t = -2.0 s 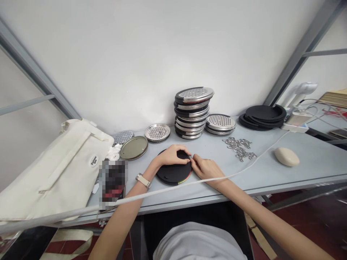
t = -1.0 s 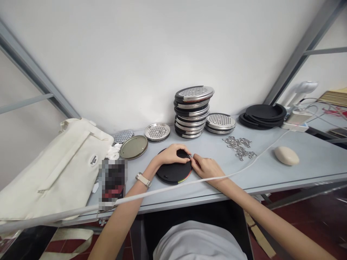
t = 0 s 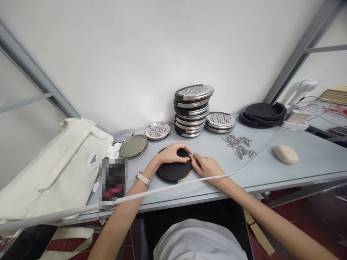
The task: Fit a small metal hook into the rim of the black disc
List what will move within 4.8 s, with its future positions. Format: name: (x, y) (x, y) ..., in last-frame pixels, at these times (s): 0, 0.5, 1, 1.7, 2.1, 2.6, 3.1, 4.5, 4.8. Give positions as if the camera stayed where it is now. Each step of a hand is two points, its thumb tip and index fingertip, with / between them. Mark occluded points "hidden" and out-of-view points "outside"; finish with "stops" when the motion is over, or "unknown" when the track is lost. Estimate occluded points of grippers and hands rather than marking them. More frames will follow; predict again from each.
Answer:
left hand: (189, 159)/(192, 154) (188, 159)/(192, 155) (190, 153)/(191, 154) (190, 152)/(190, 154) (190, 157)/(194, 152) (190, 160)/(195, 152) (192, 160)/(195, 152) (187, 160)/(194, 153) (187, 160)/(194, 153)

